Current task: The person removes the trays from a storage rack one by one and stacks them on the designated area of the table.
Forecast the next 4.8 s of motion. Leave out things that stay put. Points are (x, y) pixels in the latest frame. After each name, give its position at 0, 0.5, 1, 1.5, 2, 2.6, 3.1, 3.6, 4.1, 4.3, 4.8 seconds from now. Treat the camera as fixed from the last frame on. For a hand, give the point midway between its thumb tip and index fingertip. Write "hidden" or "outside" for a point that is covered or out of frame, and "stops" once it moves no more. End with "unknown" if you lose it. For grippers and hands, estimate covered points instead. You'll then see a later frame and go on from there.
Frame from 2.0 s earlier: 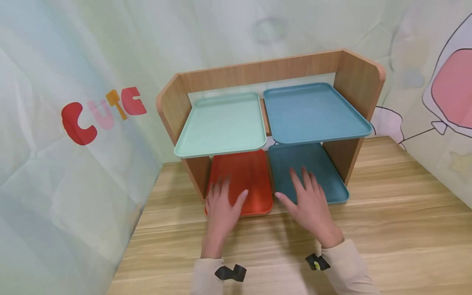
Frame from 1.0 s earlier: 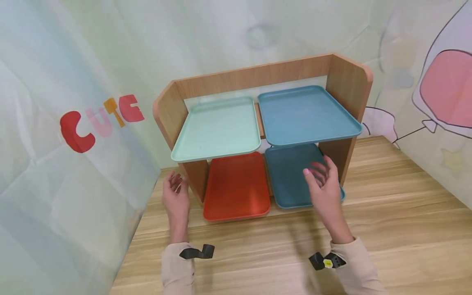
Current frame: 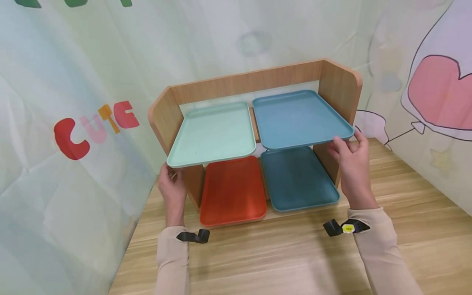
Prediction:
large blue tray: (300, 119) (300, 119) (300, 119) (302, 122) (305, 126) (309, 132) (307, 135) (302, 139) (298, 144) (295, 149) (288, 157)
right hand: (334, 132) (331, 130) (333, 130) (336, 135) (344, 142) (354, 151) (357, 153) (356, 156) (357, 157) (353, 158) (352, 160)

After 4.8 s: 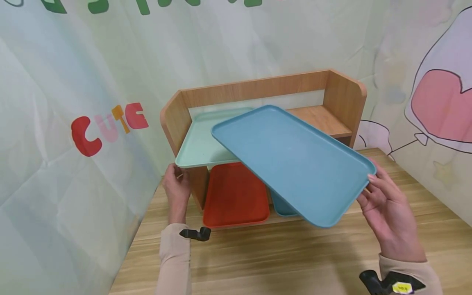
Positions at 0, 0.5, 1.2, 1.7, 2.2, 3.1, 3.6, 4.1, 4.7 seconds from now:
large blue tray: (294, 161) (286, 175) (278, 198) (274, 217) (271, 231) (274, 251) (278, 255) (282, 257) (275, 262)
right hand: (356, 166) (354, 170) (346, 177) (340, 186) (335, 193) (327, 207) (325, 212) (325, 216) (315, 222)

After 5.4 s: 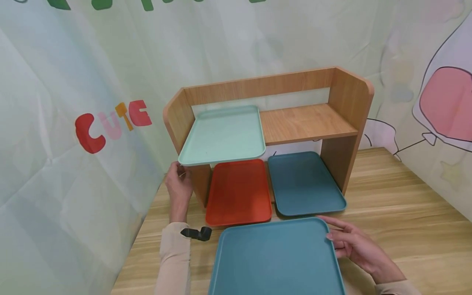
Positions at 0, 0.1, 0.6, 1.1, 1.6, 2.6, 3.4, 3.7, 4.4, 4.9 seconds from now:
right hand: (313, 225) (312, 226) (312, 228) (309, 229) (309, 231) stops

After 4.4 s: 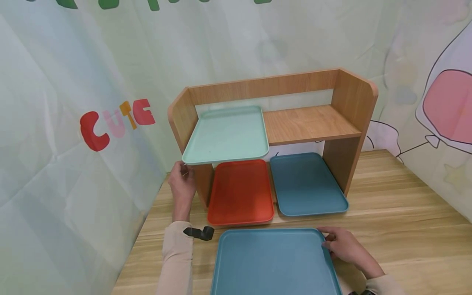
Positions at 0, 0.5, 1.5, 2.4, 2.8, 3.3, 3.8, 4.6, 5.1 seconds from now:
right hand: (310, 235) (310, 234) (304, 187) (276, 156) (259, 149) (255, 145) (252, 145) (258, 145) (266, 146)

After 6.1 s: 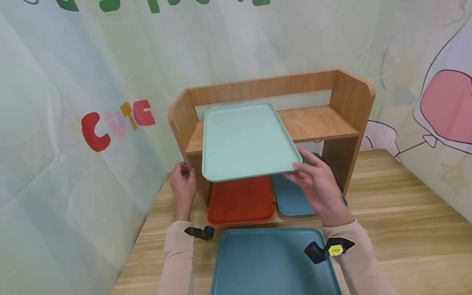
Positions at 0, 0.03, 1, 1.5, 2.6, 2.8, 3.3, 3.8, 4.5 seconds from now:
mint green tray: (247, 140) (248, 140) (254, 144) (255, 148) (256, 158) (256, 161) (258, 168) (259, 176) (261, 186)
right hand: (285, 154) (285, 154) (299, 155) (303, 158) (310, 165) (311, 166) (315, 168) (317, 169) (321, 174)

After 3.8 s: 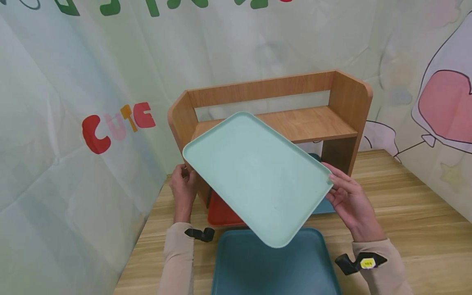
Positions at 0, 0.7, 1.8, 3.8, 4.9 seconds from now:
mint green tray: (258, 176) (260, 186) (267, 208) (292, 249) (279, 260)
right hand: (316, 170) (319, 174) (325, 184) (333, 210) (309, 218)

